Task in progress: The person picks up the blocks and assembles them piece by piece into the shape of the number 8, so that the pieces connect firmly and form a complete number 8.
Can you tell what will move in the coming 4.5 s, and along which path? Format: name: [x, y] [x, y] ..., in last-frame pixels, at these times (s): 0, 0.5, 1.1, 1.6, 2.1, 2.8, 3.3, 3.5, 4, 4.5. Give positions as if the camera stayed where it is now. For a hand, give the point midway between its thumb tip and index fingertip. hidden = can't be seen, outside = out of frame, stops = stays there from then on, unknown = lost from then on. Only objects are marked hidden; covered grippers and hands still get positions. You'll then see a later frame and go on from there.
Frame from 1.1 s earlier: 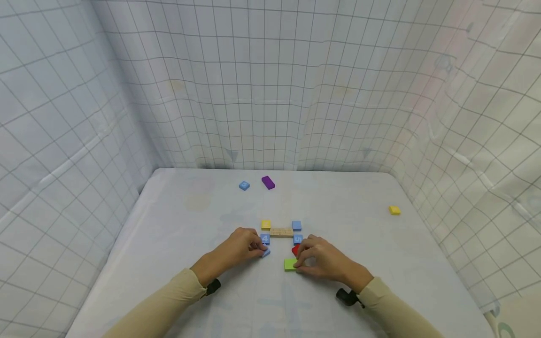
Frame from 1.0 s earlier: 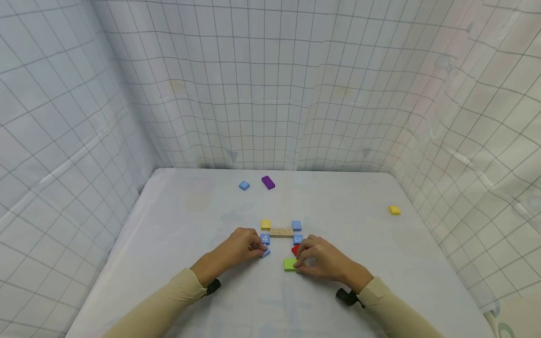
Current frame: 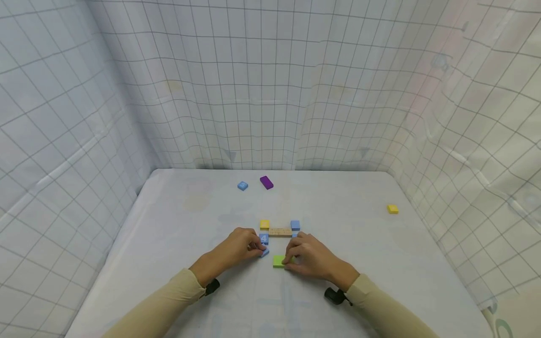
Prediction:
right hand: [276, 266] [273, 261] [271, 260] [271, 260] [272, 260] [287, 253] stops

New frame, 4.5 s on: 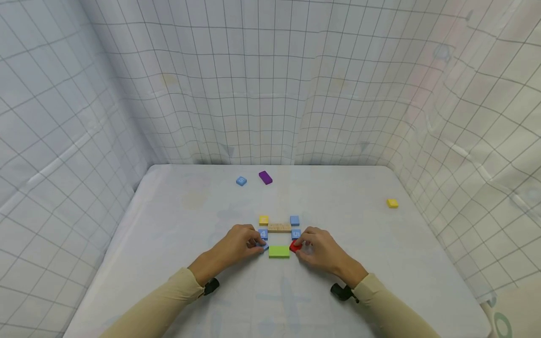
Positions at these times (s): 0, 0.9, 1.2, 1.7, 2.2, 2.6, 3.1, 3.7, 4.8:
left hand: [255, 248] [255, 247] [254, 247] [255, 247] [254, 246] [253, 239] [253, 239] [253, 239] [252, 225]
right hand: [288, 251] [288, 250] [288, 250] [289, 249] [289, 249] [289, 239] [290, 240] [290, 240] [306, 229]

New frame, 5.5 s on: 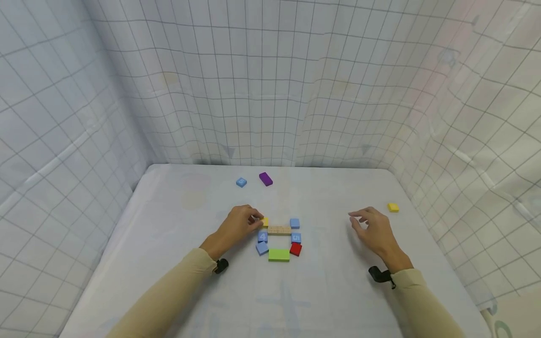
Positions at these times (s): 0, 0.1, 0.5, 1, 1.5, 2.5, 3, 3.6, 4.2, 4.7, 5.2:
yellow square block: [393, 207] [393, 207] [394, 207] [394, 207] [392, 208] [369, 210] [353, 208] [341, 211] [333, 213] [326, 214] [313, 213]
right hand: [342, 217] [346, 216] [362, 210] [380, 206] [381, 209] [361, 210] [343, 209] [331, 212] [325, 212] [318, 213] [305, 213]

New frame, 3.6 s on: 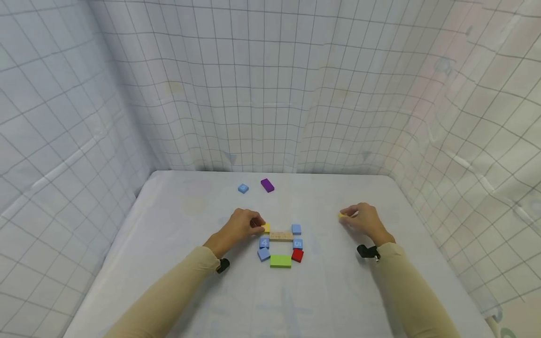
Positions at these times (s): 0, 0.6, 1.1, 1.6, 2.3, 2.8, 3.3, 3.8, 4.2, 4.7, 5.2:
yellow square block: [342, 216] [335, 218] [328, 219] [314, 218] [302, 217] [297, 217] stops
left hand: [255, 228] [255, 228] [255, 228] [255, 228] [256, 227] [255, 228] [256, 227] [256, 228] [256, 227] [253, 220] [239, 193]
right hand: [332, 217] [327, 217] [320, 219] [306, 218] [294, 216] [288, 216] stops

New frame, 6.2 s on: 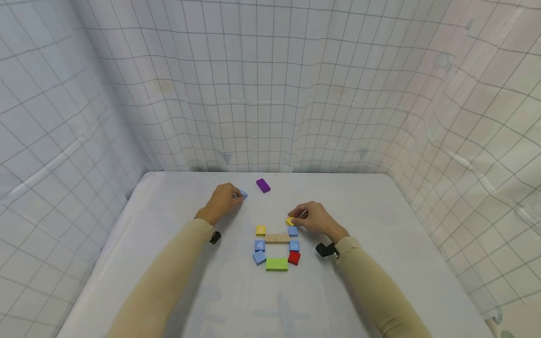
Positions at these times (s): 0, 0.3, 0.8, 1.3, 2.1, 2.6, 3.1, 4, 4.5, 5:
light blue square block: [243, 194] [245, 198] [248, 203] [255, 209] [261, 216] [262, 219] stops
left hand: [234, 199] [236, 201] [240, 201] [246, 206] [252, 214] [254, 216] [254, 218] [255, 218] [253, 200] [257, 191]

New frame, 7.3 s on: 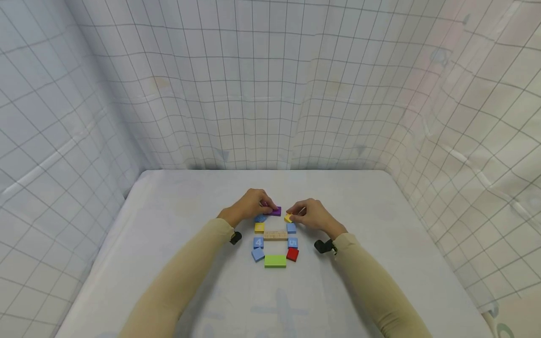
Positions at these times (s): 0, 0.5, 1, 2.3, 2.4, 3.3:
left hand: [265, 210] [267, 211] [268, 212] [268, 213] [268, 213] [253, 211]

